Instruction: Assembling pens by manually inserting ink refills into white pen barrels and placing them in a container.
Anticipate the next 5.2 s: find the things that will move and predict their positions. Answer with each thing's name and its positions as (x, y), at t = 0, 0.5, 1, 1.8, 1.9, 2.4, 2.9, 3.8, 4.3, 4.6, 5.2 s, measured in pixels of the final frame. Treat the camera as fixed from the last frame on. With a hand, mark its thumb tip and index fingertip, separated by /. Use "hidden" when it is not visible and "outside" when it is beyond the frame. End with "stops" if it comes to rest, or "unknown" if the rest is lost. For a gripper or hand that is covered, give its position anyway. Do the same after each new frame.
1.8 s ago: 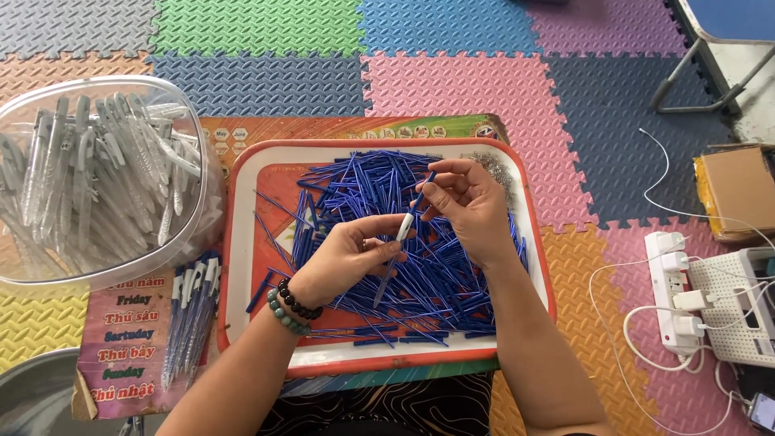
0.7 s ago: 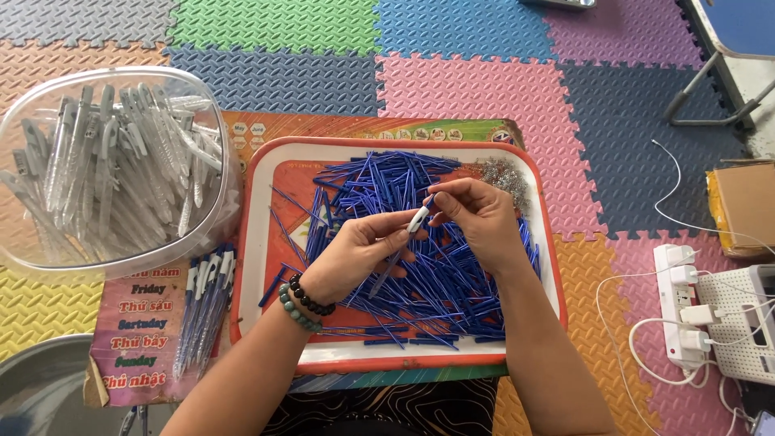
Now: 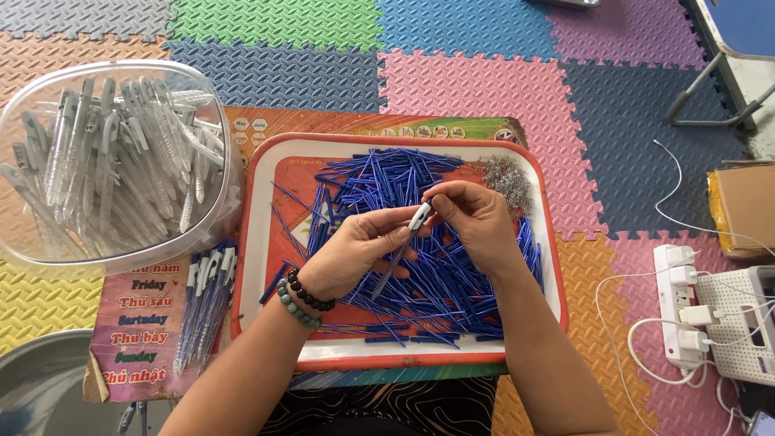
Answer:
clear pen barrel with white clip: (402, 246) (400, 233) (212, 286) hidden hidden hidden hidden hidden hidden hidden hidden
clear pen barrel with white clip: hidden hidden hidden hidden hidden (151, 116) (378, 213) (406, 255) (400, 251) (407, 266) (412, 272)
thin blue ink refill: hidden hidden hidden hidden hidden hidden hidden hidden hidden (473, 198) (438, 217)
left hand: (407, 230)/(420, 206) (399, 231)/(408, 198) (215, 301)/(199, 260) (173, 180)/(155, 169) (175, 149)/(186, 133) (206, 134)/(208, 123) (382, 174)/(394, 164) (410, 250)/(417, 219) (407, 240)/(409, 197) (415, 258)/(418, 226) (422, 267)/(428, 234)
right hand: (435, 195)/(430, 192) (450, 178)/(446, 173) (479, 196)/(480, 194) (472, 201)/(476, 201) (465, 199)/(474, 196) (465, 207)/(470, 199) (464, 197)/(469, 175) (425, 216)/(432, 209) (446, 230)/(446, 223) (504, 167)/(505, 162) (446, 195)/(454, 185)

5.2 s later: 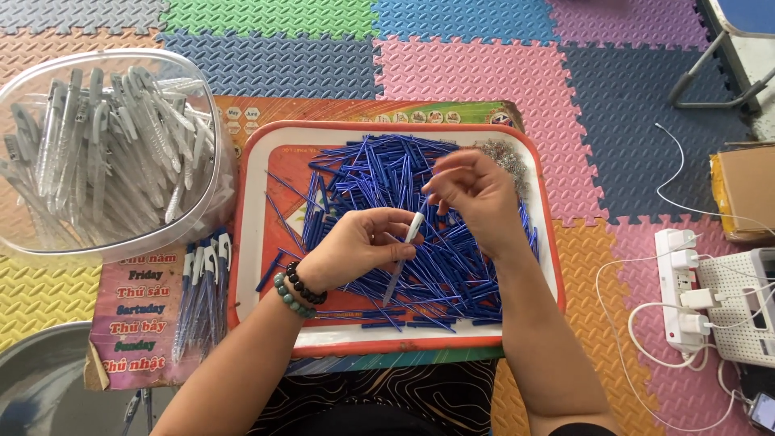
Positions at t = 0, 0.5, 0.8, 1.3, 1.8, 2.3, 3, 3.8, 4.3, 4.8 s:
clear pen barrel with white clip: (402, 258) (390, 240) (389, 243) (398, 257) (399, 258) (399, 254) (392, 232) (388, 226) (387, 226) (388, 217)
left hand: (411, 253)/(417, 220) (395, 229)/(396, 187) (398, 231)/(398, 191) (404, 250)/(410, 213) (404, 250)/(416, 216) (405, 247)/(414, 214) (396, 223)/(406, 202) (387, 213)/(402, 201) (386, 213)/(402, 200) (386, 213)/(396, 187)
right hand: (434, 179)/(442, 169) (432, 249)/(426, 235) (425, 206)/(422, 197) (447, 175)/(453, 168) (441, 181)/(450, 176) (436, 182)/(443, 175) (434, 185)/(432, 181) (420, 192)/(418, 190) (419, 194)/(419, 191) (455, 177)/(461, 173)

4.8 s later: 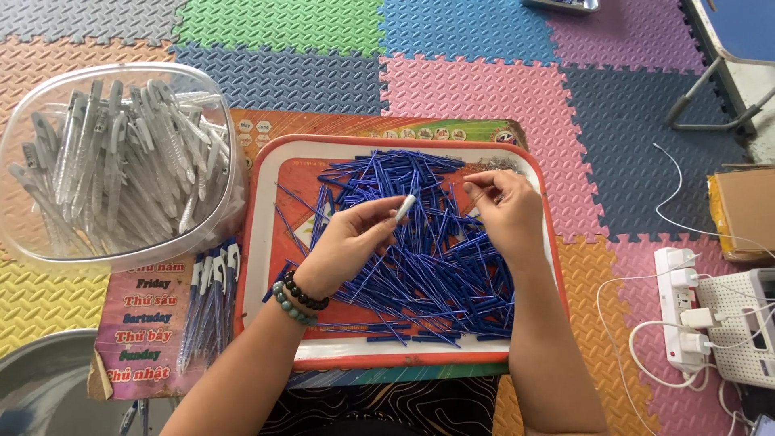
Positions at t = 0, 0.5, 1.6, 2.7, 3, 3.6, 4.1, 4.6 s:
clear pen barrel with white clip: (392, 226) (250, 249) hidden hidden hidden hidden hidden hidden
clear pen barrel with white clip: hidden hidden hidden (410, 233) (420, 251) (412, 247) (404, 249) (413, 265)
left hand: (391, 223)/(401, 197) (257, 259)/(250, 214) (158, 244)/(155, 228) (415, 234)/(419, 199) (425, 254)/(429, 219) (418, 249)/(422, 214) (407, 248)/(407, 195) (416, 267)/(423, 220)
right hand: (459, 188)/(465, 185) (489, 190)/(491, 187) (498, 183)/(500, 179) (450, 190)/(456, 183) (444, 196)/(448, 191) (441, 196)/(437, 202) (427, 225)/(424, 200) (488, 171)/(507, 146)

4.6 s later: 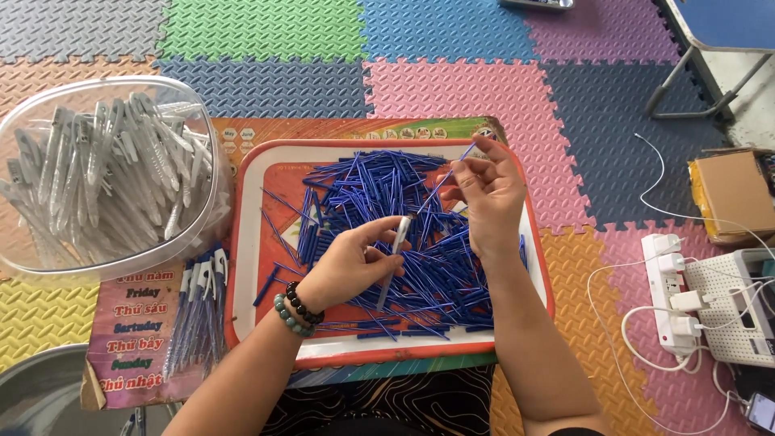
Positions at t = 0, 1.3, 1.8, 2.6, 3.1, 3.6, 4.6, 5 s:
clear pen barrel with white clip: (394, 260) (388, 254) (374, 237) (379, 245) (389, 260) (389, 260) (380, 243) (379, 241)
blue pen plunger: hidden hidden hidden (422, 212) (419, 203) (414, 198) (419, 193) (416, 199)
left hand: (396, 261)/(402, 215) (392, 254)/(395, 205) (376, 231)/(367, 182) (383, 239)/(377, 199) (393, 254)/(396, 214) (394, 260)/(400, 219) (387, 238)/(395, 217) (386, 237)/(393, 216)
right hand: (461, 165)/(478, 140) (407, 203)/(400, 198) (411, 244)/(422, 244) (424, 208)/(424, 203) (424, 194)/(421, 178) (424, 187)/(421, 172) (422, 187)/(420, 176) (422, 189)/(423, 180)

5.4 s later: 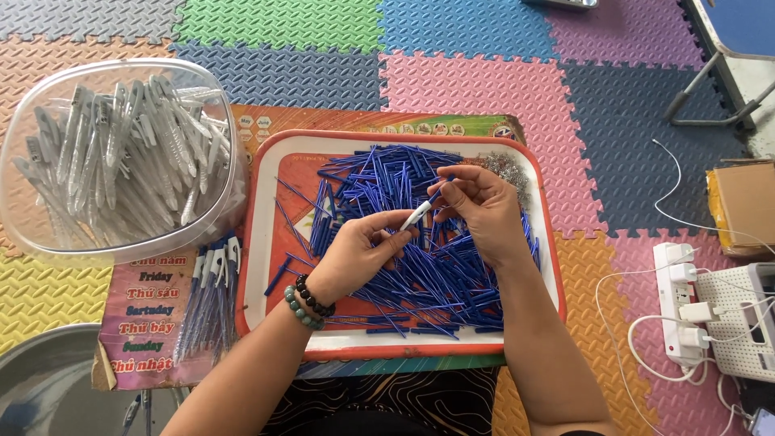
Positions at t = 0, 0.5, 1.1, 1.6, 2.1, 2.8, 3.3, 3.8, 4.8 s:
clear pen barrel with white clip: (397, 236) (398, 248) (401, 243) (400, 236) (399, 236) (400, 234) (173, 288) (192, 290) hidden
left hand: (405, 236)/(413, 212) (407, 240)/(416, 220) (400, 244)/(416, 213) (398, 237)/(413, 208) (398, 238)/(412, 209) (397, 238)/(408, 207) (178, 297)/(170, 278) (205, 287)/(188, 272) (81, 150)/(82, 136)
right hand: (444, 184)/(441, 170) (439, 184)/(443, 176) (442, 183)/(434, 181) (436, 187)/(429, 189) (434, 190)/(428, 195) (445, 179)/(440, 174) (445, 167)/(442, 167) (456, 171)/(455, 169) (466, 184)/(469, 176)

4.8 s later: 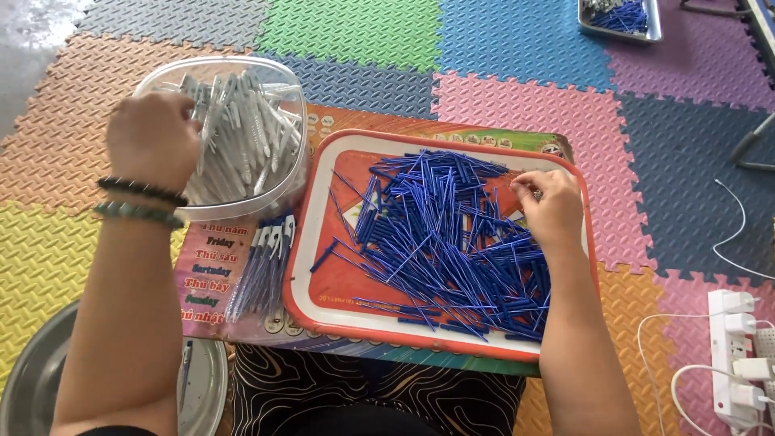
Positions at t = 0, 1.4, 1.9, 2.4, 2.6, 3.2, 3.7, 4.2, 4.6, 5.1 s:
clear pen barrel with white clip: hidden (459, 235) (456, 239) (442, 224) (436, 219) (443, 247) (446, 248) (443, 243) (437, 229) (431, 227)
thin blue ink refill: hidden hidden hidden hidden hidden (515, 191) (502, 196) (472, 205) hidden hidden
left hand: (190, 122)/(191, 111) (456, 252)/(465, 205) (451, 258)/(466, 210) (440, 243)/(449, 194) (435, 226)/(440, 191) (442, 253)/(454, 218) (442, 259)/(460, 225) (440, 254)/(455, 217) (439, 237)/(447, 200) (433, 232)/(437, 203)
right hand: (514, 188)/(517, 180) (500, 185)/(507, 176) (483, 201)/(489, 193) (486, 194)/(494, 191) (473, 222)/(485, 202) (548, 170)/(556, 165) (536, 174)/(543, 167) (475, 206)/(479, 198) (485, 236)/(482, 223) (483, 221)/(483, 215)

